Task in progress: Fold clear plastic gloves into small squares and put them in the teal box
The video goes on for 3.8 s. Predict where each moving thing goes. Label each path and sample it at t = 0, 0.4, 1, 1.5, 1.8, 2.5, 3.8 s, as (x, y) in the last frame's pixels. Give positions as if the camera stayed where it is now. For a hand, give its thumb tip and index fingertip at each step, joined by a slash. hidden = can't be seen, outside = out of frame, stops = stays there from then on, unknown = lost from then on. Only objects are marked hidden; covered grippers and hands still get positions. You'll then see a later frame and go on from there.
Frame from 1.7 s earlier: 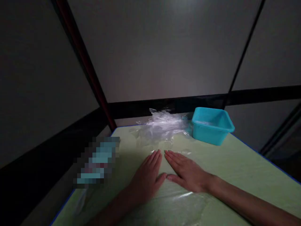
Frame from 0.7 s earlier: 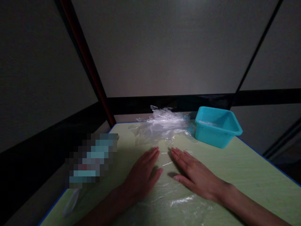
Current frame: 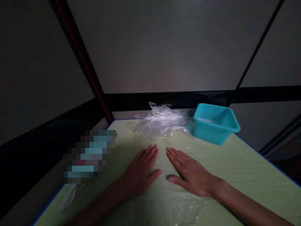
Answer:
clear plastic glove: (166, 186) (167, 184) (166, 180) (164, 182) (165, 182) (167, 178) (161, 174)
left hand: (159, 172)/(159, 151) (158, 170)/(159, 150) (159, 159)/(161, 141) (161, 174)/(160, 156) (160, 176)/(158, 155) (155, 179)/(155, 155) (162, 182)/(159, 157)

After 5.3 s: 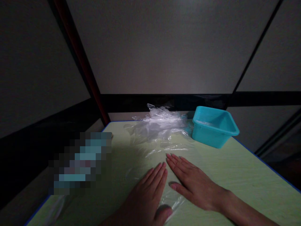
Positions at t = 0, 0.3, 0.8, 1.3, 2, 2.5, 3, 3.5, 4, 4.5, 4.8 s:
left hand: (167, 210)/(172, 174) (169, 224)/(172, 174) (164, 220)/(172, 178) outside/(183, 202) outside/(184, 210) outside outside outside/(164, 213) (170, 208)/(172, 178) (170, 214)/(173, 179) unknown
right hand: (173, 188)/(167, 161) (182, 183)/(176, 156) (185, 173)/(178, 152) (179, 182)/(170, 160) unknown

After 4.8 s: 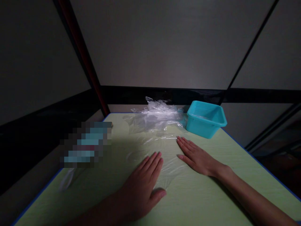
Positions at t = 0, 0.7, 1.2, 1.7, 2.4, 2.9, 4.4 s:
clear plastic glove: (164, 161) (167, 170) (164, 170) (164, 168) (165, 168) (166, 169) (162, 172)
right hand: (179, 158)/(177, 140) (184, 173)/(177, 147) (170, 162)/(168, 142) (183, 157)/(180, 139) (186, 140)/(184, 139) (187, 138)/(184, 138) (184, 138)/(183, 142)

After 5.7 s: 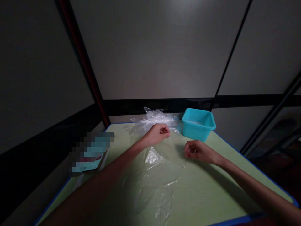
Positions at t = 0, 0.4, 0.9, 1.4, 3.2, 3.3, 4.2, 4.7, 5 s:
clear plastic glove: (159, 173) (163, 148) (156, 118) (152, 105) (163, 175) (163, 175) (165, 166) (165, 171) (165, 172)
left hand: (170, 136)/(169, 136) (155, 117)/(153, 118) (143, 101)/(144, 101) (135, 88)/(136, 89) unknown
right hand: (186, 155)/(186, 154) (181, 125)/(183, 127) unknown

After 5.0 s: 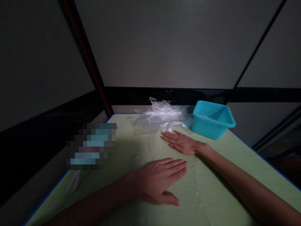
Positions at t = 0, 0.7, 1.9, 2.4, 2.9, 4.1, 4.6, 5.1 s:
left hand: (180, 206)/(190, 171) outside/(209, 216) (202, 222)/(209, 178) (197, 212)/(205, 177) outside (145, 155)/(149, 143) (145, 156)/(148, 142) (138, 144)/(141, 145)
right hand: (171, 146)/(161, 138) (171, 145)/(162, 136) (187, 134)/(178, 134) (188, 134)/(178, 135) (187, 135)/(178, 135) (150, 221)/(128, 192) outside (165, 212)/(148, 189)

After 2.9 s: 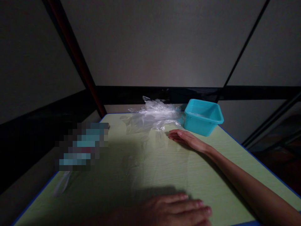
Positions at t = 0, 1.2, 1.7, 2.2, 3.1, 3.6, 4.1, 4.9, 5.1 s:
clear plastic glove: (163, 168) (162, 169) (162, 167) (162, 169) (160, 171) (162, 171) (162, 174) (167, 178) (167, 176)
left hand: outside (137, 154)/(142, 142) (138, 155)/(141, 141) (130, 143)/(134, 144) (127, 151)/(126, 154) (127, 154)/(125, 158) (138, 152)/(137, 149) (146, 152)/(149, 147) (146, 162)/(154, 159)
right hand: (178, 132)/(170, 133) (139, 216)/(118, 190) outside (154, 207)/(138, 186) (161, 171)/(153, 163) (162, 171)/(152, 163) (162, 173)/(152, 164) (164, 170)/(158, 165) (169, 159)/(163, 157)

